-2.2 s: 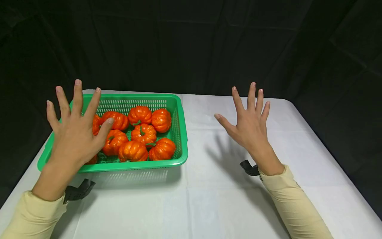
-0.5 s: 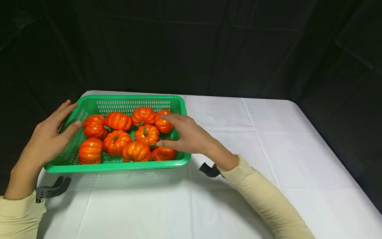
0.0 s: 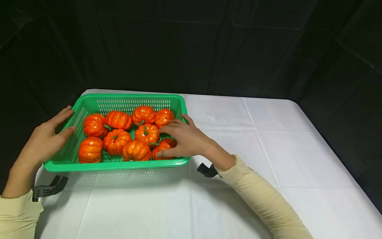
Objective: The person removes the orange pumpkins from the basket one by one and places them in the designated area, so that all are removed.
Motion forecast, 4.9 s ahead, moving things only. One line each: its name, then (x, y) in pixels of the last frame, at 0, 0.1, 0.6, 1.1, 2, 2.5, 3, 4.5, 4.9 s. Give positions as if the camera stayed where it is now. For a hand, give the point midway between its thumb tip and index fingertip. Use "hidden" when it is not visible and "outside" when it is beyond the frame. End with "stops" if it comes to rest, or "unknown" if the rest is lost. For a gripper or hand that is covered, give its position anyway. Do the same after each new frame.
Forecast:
small orange pumpkin: (164, 150) (164, 150) (163, 149) (163, 147) (164, 137) (172, 123) (184, 114) (206, 107) (205, 111)
right hand: (167, 142) (168, 143) (170, 148) (169, 145) (170, 136) (179, 123) (190, 114) (213, 106) (212, 110)

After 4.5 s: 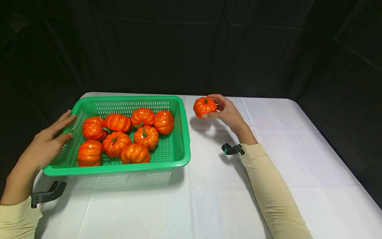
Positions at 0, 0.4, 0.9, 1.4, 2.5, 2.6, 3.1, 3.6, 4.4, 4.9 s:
small orange pumpkin: (205, 108) (204, 112) (202, 117) stops
right hand: (212, 107) (211, 111) (210, 115) (202, 103) (149, 135) (151, 135) (154, 138) (154, 140) (153, 139) (153, 136)

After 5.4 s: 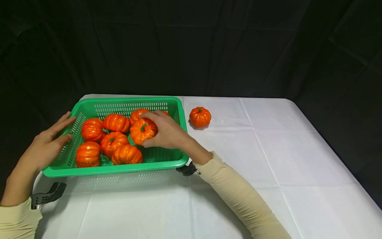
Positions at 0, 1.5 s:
small orange pumpkin: (144, 131) (177, 109)
right hand: (151, 130) (183, 107)

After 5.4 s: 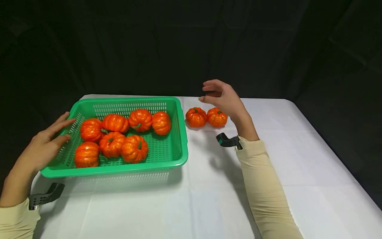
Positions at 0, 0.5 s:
right hand: (207, 94) (167, 104)

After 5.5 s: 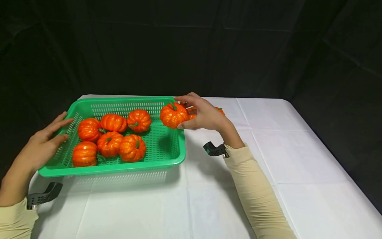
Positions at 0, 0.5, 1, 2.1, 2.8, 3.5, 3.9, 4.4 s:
small orange pumpkin: (174, 116) (182, 114) (201, 112) (234, 106) (237, 111) (235, 116) stops
right hand: (184, 114) (190, 114) (206, 112) (237, 105) (241, 110) (239, 115) (239, 114) (235, 103)

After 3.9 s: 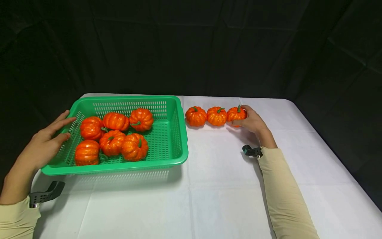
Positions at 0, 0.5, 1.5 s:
right hand: (241, 114) (237, 102) (153, 100)

